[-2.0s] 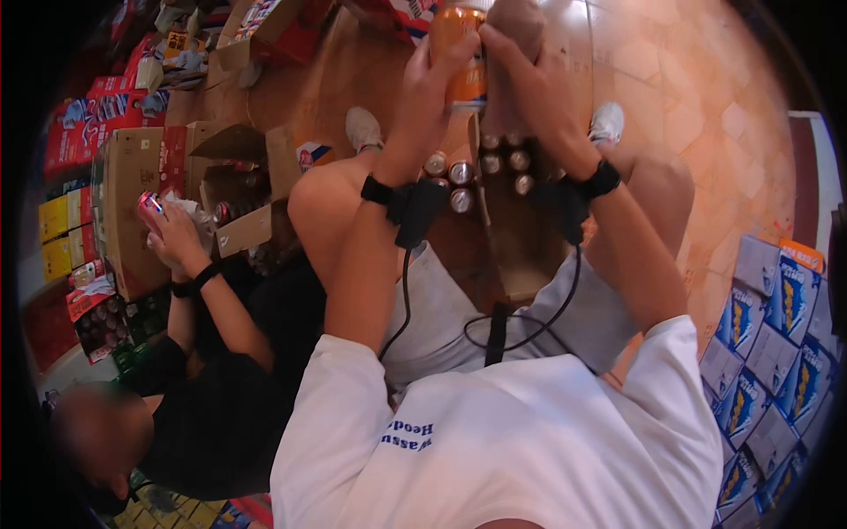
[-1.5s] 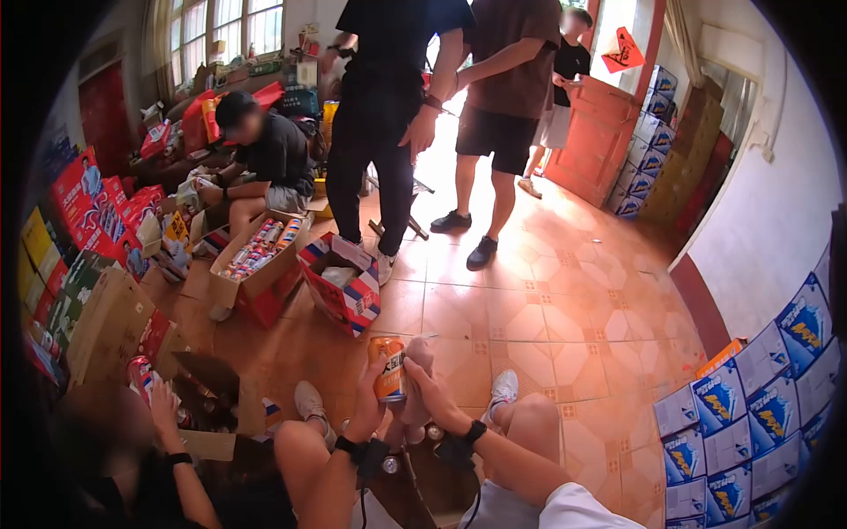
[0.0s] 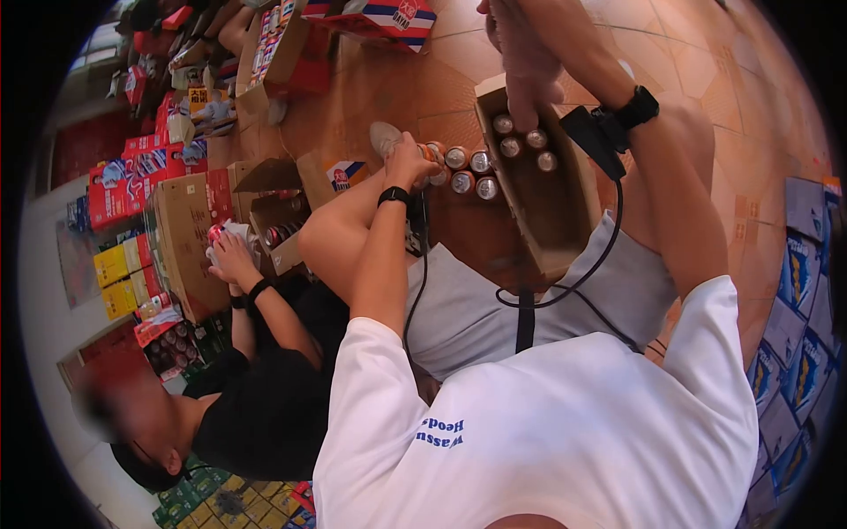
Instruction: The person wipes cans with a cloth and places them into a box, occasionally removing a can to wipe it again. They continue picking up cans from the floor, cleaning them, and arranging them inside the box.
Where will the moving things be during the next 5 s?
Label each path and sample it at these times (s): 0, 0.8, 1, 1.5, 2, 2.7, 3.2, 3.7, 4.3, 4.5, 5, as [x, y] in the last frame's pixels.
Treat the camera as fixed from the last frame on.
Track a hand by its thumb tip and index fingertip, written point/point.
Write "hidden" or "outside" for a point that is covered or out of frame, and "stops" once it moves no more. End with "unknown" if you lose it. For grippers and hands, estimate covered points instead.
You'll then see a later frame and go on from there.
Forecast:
pinkish-brown cloth: [527, 63] [521, 64] [522, 56] [517, 61] [502, 33] [499, 61] [468, 99] [479, 96] [468, 79] [472, 91] [513, 77]
orange soda can: [547, 161] [547, 161] [547, 161] hidden hidden [515, 163] [426, 74] [440, 66] [428, 80] [393, 88] [459, 161]
left hand: [436, 167]/[410, 142] [442, 169]/[420, 148] [442, 168]/[420, 149] [550, 171]/[547, 156] [547, 181]/[545, 167] [506, 159]/[505, 142] [381, 49]/[414, 39] [409, 37]/[436, 29] [393, 59]/[416, 52] [367, 69]/[372, 61] [474, 176]/[462, 145]
right hand: outside/[506, 2] outside outside outside outside outside/[474, 18] [433, 36]/[435, 47] [443, 24]/[448, 46] [438, 44]/[441, 67] [422, 55]/[437, 65] [453, 22]/[455, 18]

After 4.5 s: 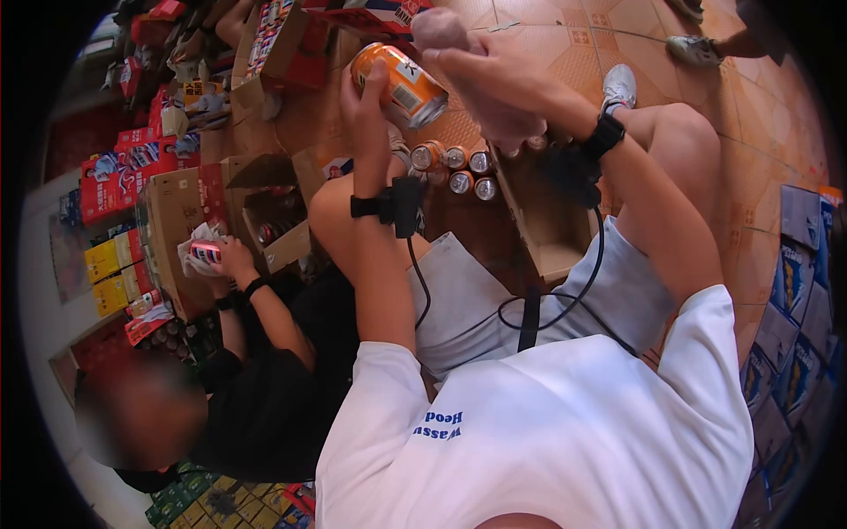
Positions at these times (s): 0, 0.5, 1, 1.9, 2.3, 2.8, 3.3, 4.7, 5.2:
pinkish-brown cloth: [483, 93] [527, 81] [532, 82] [537, 79] [536, 80] [537, 83] [538, 85] [453, 95] [466, 89]
orange soda can: [400, 85] [462, 162] [461, 160] [459, 156] [457, 156] [455, 157] hidden hidden [443, 157]
left hand: [374, 64]/[378, 56] [476, 178]/[464, 145] [472, 182]/[468, 157] [468, 176]/[473, 159] [467, 180]/[473, 159] [467, 180]/[470, 160] [480, 179]/[471, 147] [377, 156]/[373, 154] [466, 183]/[458, 171]
right hand: [434, 52]/[446, 63] [470, 20]/[470, 16] [481, 16]/[480, 10] [492, 12]/[488, 3] [487, 13]/[488, 11] [489, 20]/[498, 25] [492, 19]/[506, 23] [431, 81]/[450, 81] [432, 68]/[457, 74]

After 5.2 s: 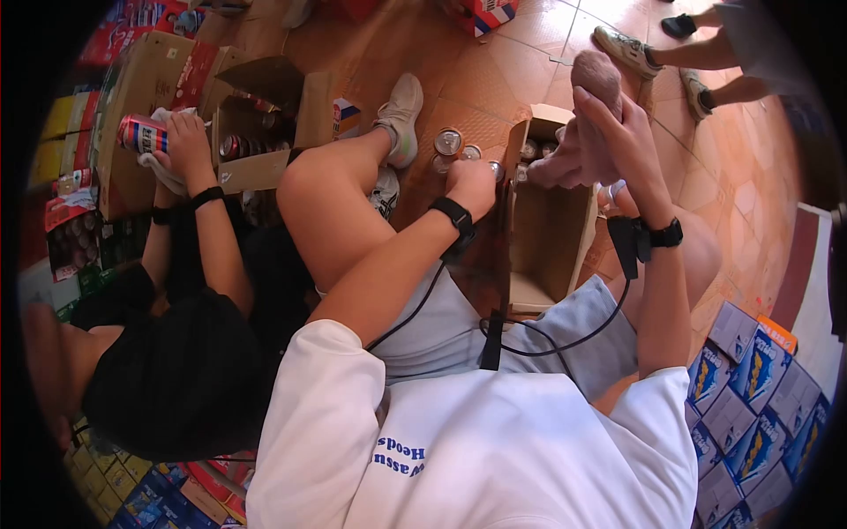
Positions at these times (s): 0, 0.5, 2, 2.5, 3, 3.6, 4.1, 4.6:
pinkish-brown cloth: [589, 126] [609, 118] [618, 112] [637, 132] [629, 134] [627, 130] [614, 127] [616, 123]
left hand: [482, 189]/[478, 173] [475, 177]/[475, 171] [472, 160]/[476, 143] [478, 88]/[460, 70] [450, 147]/[460, 113] [450, 148]/[452, 126] stops
right hand: [582, 90]/[582, 105] [597, 103]/[599, 101] [605, 113]/[612, 105] [633, 108]/[634, 99] [626, 100]/[623, 97] [627, 99]/[625, 94] [611, 96]/[610, 91] [611, 97]/[614, 94]

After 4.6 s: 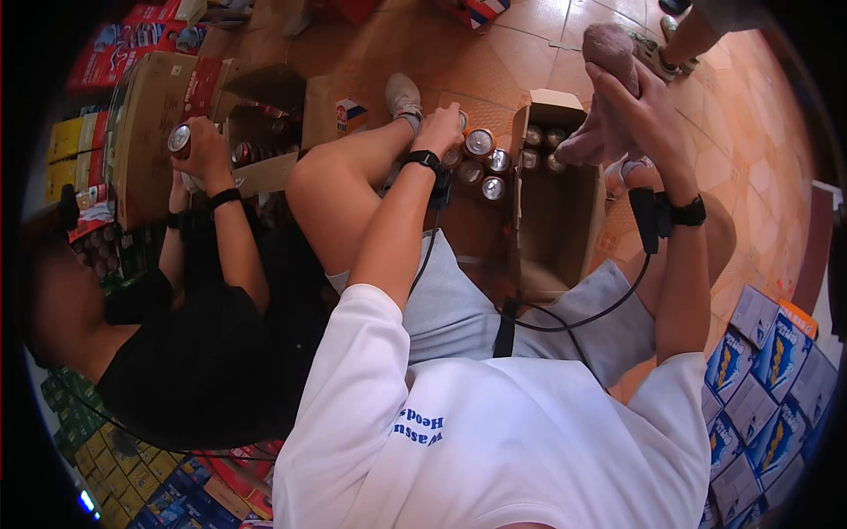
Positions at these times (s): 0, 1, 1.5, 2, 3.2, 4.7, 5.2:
left hand: [457, 137]/[456, 112] [486, 167]/[480, 126] [498, 167]/[477, 126] [472, 160]/[472, 134] [466, 145]/[472, 118] [494, 167]/[486, 118] [489, 169]/[480, 126]
right hand: [594, 69]/[600, 67] [601, 74]/[606, 58] [605, 74]/[608, 56] [602, 73]/[608, 62] [603, 74]/[604, 60] [603, 74]/[609, 63] [611, 72]/[619, 66]

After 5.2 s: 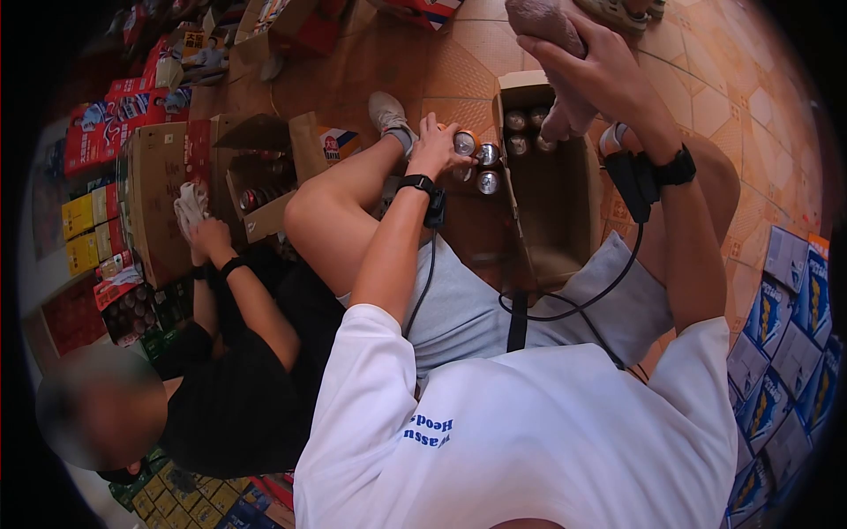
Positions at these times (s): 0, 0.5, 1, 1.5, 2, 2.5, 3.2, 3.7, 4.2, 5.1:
pinkish-brown cloth: [556, 66] [568, 76] [649, 56] [618, 52] [568, 51] [506, 115] [523, 81] [569, 60] [589, 56] [596, 67]
orange soda can: [547, 143] hidden hidden hidden [554, 127] [473, 52] [437, 77] [476, 205] [464, 183] [471, 175]
left hand: [476, 165]/[458, 126] [531, 164]/[525, 141] [540, 160]/[545, 141] [552, 156]/[553, 144] [538, 101]/[542, 80] [435, 17]/[455, 14] [442, 51]/[405, 33] [491, 223]/[466, 193] [480, 193]/[449, 172] [488, 179]/[449, 164]
right hand: [530, 39]/[546, 29] [536, 25]/[541, 23] [633, 6]/outside [605, 6]/[610, 2] [541, 29]/[555, 29] [500, 24]/[479, 50] outside outside outside/[575, 4] outside/[576, 1]

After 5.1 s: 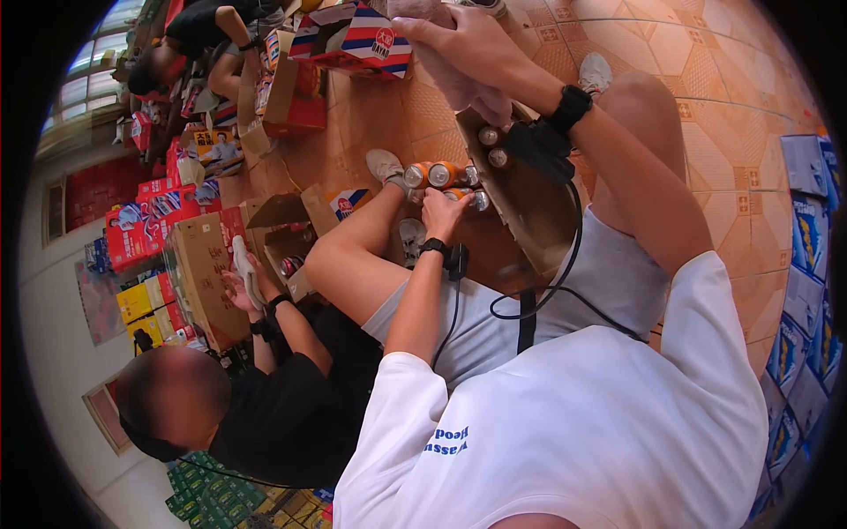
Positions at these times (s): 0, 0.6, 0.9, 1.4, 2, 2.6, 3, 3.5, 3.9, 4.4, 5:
pinkish-brown cloth: [457, 73] [455, 82] [461, 80] [481, 68] [500, 35] [487, 54] [503, 52] [474, 75] [490, 68] [526, 4] outside
left hand: [472, 197]/[437, 195] [472, 194]/[437, 194] [462, 201]/[427, 194] [514, 169]/[510, 151] [516, 179]/[508, 165] [507, 257]/[489, 248] [390, 418]/[381, 385] [476, 477]/[470, 472] [329, 490]/[319, 473] [513, 158]/[502, 152] [511, 168]/[505, 158]
right hand: [408, 21]/[420, 29] [406, 28]/[420, 30] [407, 19]/[414, 20] outside outside outside/[467, 1] [453, 3]/[472, 10] [415, 14]/[420, 16] outside outside outside

